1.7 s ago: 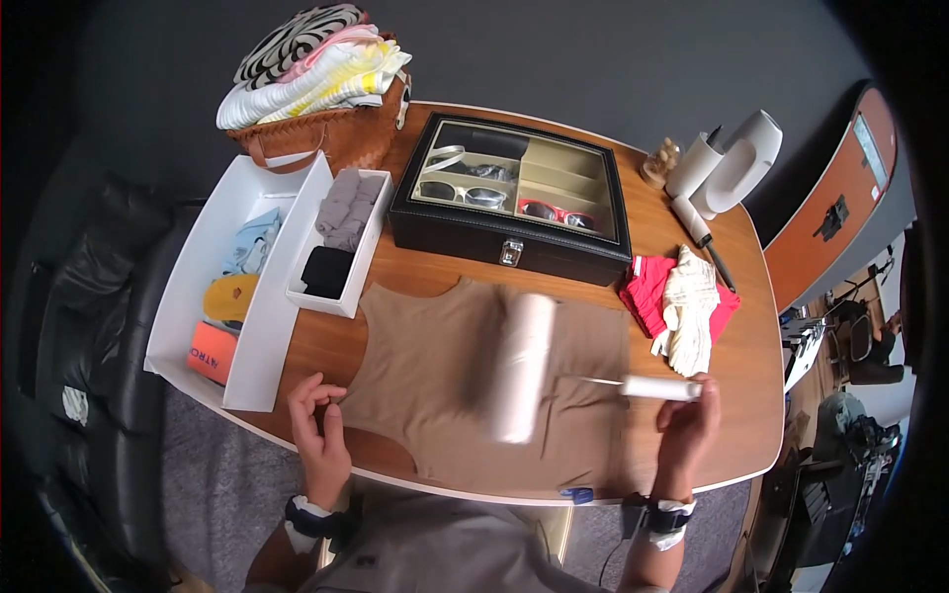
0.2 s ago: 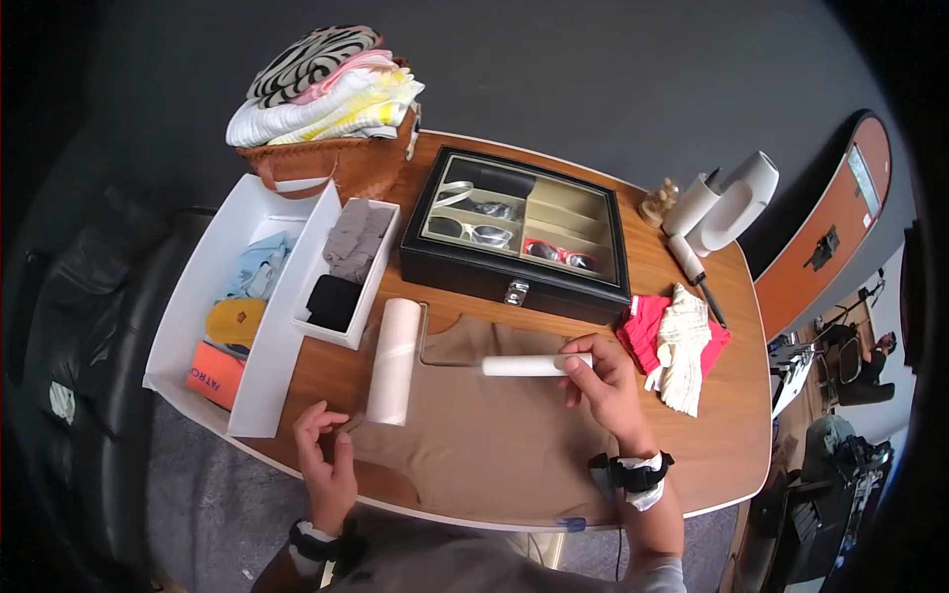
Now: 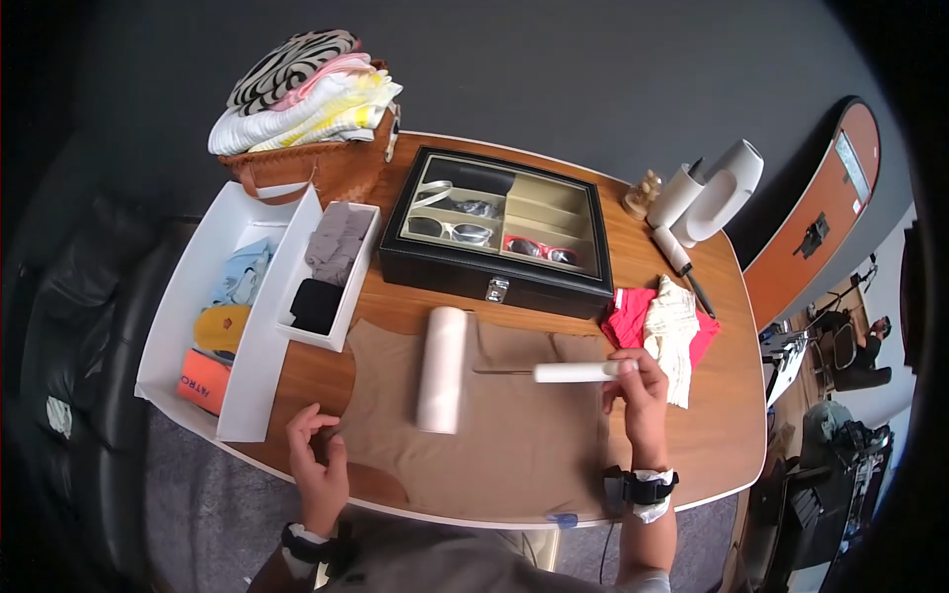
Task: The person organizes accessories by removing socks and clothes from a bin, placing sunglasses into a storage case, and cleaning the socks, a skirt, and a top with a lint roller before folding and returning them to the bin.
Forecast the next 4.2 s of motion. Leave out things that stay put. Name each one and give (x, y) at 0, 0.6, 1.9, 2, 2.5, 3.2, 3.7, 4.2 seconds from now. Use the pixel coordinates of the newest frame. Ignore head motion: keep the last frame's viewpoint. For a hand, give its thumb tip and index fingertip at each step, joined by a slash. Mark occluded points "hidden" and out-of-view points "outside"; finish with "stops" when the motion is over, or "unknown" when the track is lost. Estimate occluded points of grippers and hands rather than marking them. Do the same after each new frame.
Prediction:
large white lint roller: (442, 371) (620, 385) (665, 321) stops
brown sleeveless top: (477, 420) (477, 420) (477, 420) (477, 420) (499, 394) (499, 404) (502, 430) (499, 422)
left hand: (336, 440)/(317, 407) (340, 440)/(323, 411) (368, 349)/(374, 324) (366, 349)/(372, 333) (367, 322)/(358, 312) (333, 449)/(336, 443) (388, 455)/(384, 408) (543, 527)/(560, 507)
right hand: (624, 360)/(612, 359) (746, 420)/(733, 416) (627, 381)/(621, 358) (612, 369)/(605, 342) (663, 349)/(667, 348) (625, 512)/(624, 503) (627, 473)/(626, 457) (616, 380)/(614, 351)

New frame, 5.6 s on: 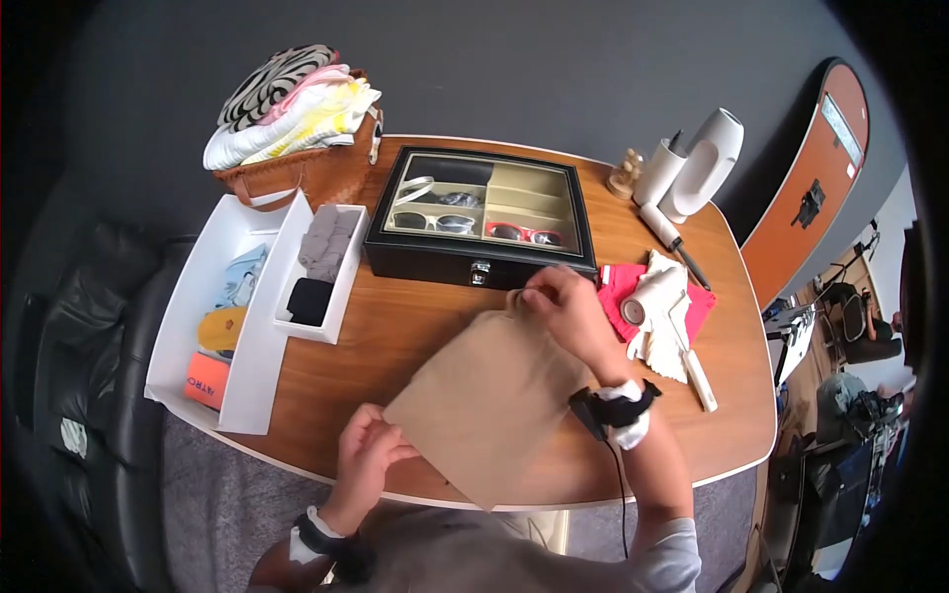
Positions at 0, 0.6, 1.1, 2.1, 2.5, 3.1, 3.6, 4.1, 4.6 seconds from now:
brown sleeveless top: (489, 400) (468, 390) (490, 392) (484, 468) (488, 415) (480, 403) (498, 404) (466, 418) (481, 418)
left hand: (397, 427)/(399, 419) (407, 433)/(378, 387) (453, 510)/(466, 477) (347, 463)/(343, 462) (364, 345)/(361, 313) (425, 428)/(426, 369) (399, 476)/(412, 436) (373, 503)/(387, 485) (397, 421)/(403, 410)
right hand: (532, 295)/(534, 291) (523, 310)/(529, 303) (601, 422)/(591, 407) (627, 501)/(626, 497) (617, 353)/(617, 339) (545, 455)/(543, 433) (507, 528)/(496, 503) (512, 531)/(498, 516) (560, 452)/(554, 452)

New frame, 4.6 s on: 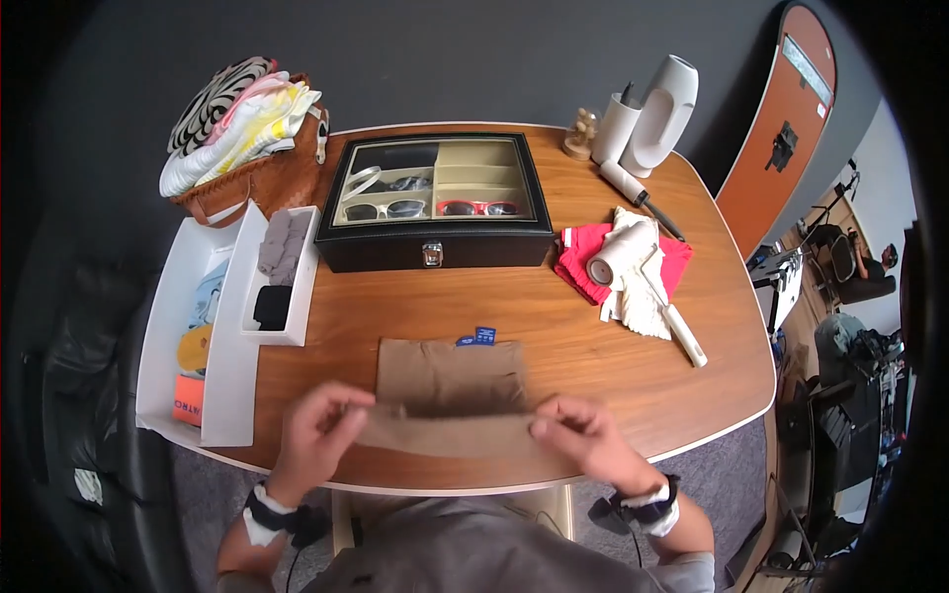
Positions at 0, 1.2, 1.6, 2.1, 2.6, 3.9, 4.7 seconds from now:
brown sleeveless top: (449, 400) (456, 388) (446, 416) (448, 406) (426, 323) (434, 382) (430, 433)
left hand: (360, 413)/(364, 401) (419, 490)/(422, 449) (417, 503)/(428, 491) (379, 404)/(365, 380) (367, 389)/(367, 373) (432, 446)/(427, 394) (415, 419)/(412, 396)
right hand: (533, 428)/(527, 428) (500, 472)/(488, 443) (509, 504)/(487, 487) (514, 396)/(512, 375) (512, 396)/(513, 378) (484, 436)/(462, 391) (487, 421)/(482, 391)

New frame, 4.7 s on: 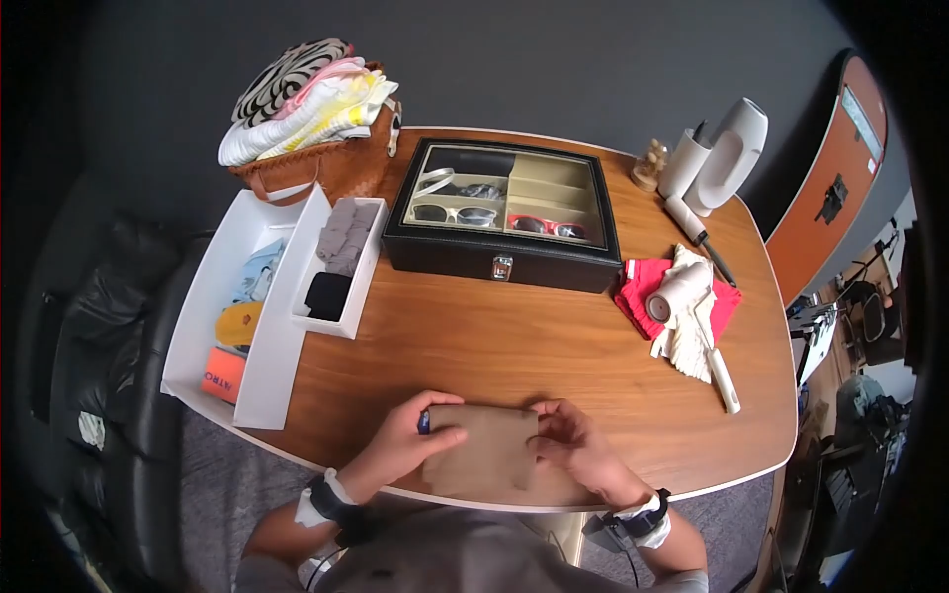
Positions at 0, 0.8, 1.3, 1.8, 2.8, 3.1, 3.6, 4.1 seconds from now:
large white lint roller: (681, 292) (681, 292) (681, 292) (681, 292) (675, 295) (683, 286) (740, 311) (710, 276)
brown sleeveless top: (480, 448) (191, 256) (254, 256) (260, 260) stops
left hand: (463, 430)/(463, 407) (193, 239)/(193, 214) (271, 299)/(276, 259) (260, 279)/(261, 277) (444, 442)/(452, 425) (440, 442)/(448, 428) (442, 442)/(447, 430) (658, 384)/(679, 363)
right hand: (533, 441)/(532, 410) (241, 236)/(254, 236) (290, 241)/(295, 228) (457, 366)/(452, 347) (720, 391)/(728, 379) (732, 387)/(739, 378) (743, 416)/(750, 412) (736, 384)/(740, 380)

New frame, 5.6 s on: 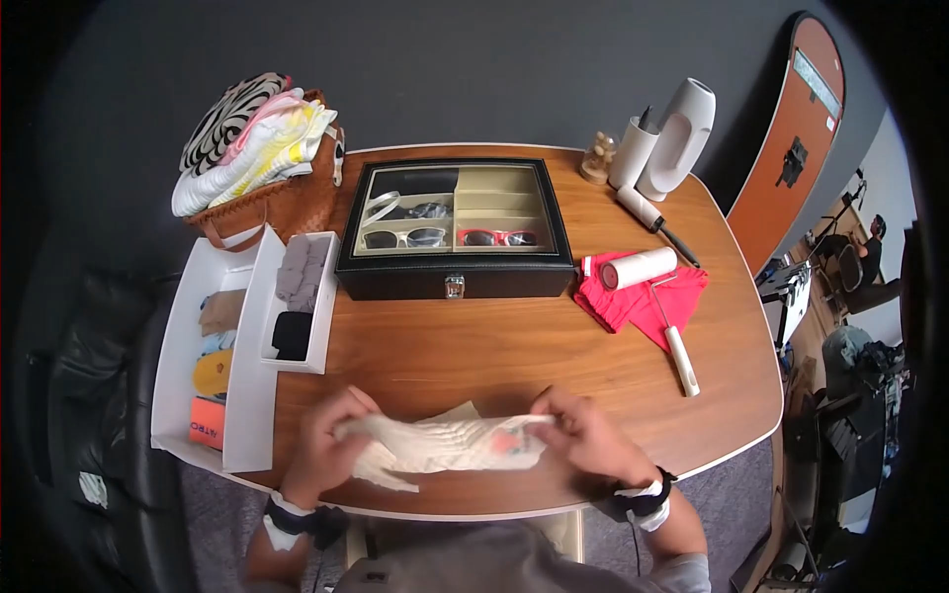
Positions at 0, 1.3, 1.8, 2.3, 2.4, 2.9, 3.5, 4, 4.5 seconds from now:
large white lint roller: (639, 268) (639, 268) (638, 266) (643, 266) (631, 286) (558, 387) (509, 389) (397, 389) (379, 388)
cream muslin cloth: (442, 443) (474, 409) stops
left hand: (372, 427)/(371, 419) (447, 461)/(425, 404) unknown
right hand: (533, 430)/(536, 419) (617, 415)/(628, 372) (725, 356)/(719, 350) (746, 346)/(729, 332) (749, 358)/(730, 344) (708, 356)/(688, 361) (677, 360)/(649, 364) (547, 382)/(531, 364) (535, 357)/(530, 374)

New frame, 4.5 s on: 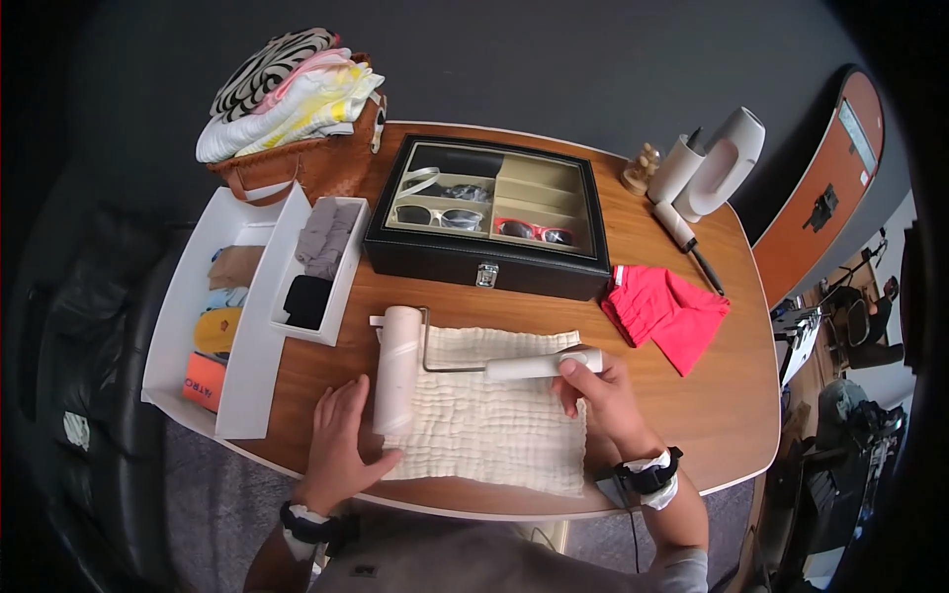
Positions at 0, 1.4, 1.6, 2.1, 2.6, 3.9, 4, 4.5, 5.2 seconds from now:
large white lint roller: (397, 371) (384, 361) (384, 361) (548, 367) (605, 406) (394, 425) (411, 428) (428, 414) (527, 435)
left hand: (398, 452)/(366, 381) (361, 427)/(333, 373) (387, 438)/(353, 374) (390, 441)/(388, 395) (383, 435)/(377, 390) (356, 461)/(332, 377) (380, 462)/(362, 389) (395, 458)/(387, 397) (407, 480)/(411, 409)
right hand: (564, 361)/(555, 378) (549, 357)/(550, 375) (554, 348)/(551, 370) (704, 368)/(688, 378) (746, 415)/(731, 429) (568, 426)/(560, 441) (587, 425)/(576, 441) (614, 418)/(594, 435) (689, 431)/(673, 446)

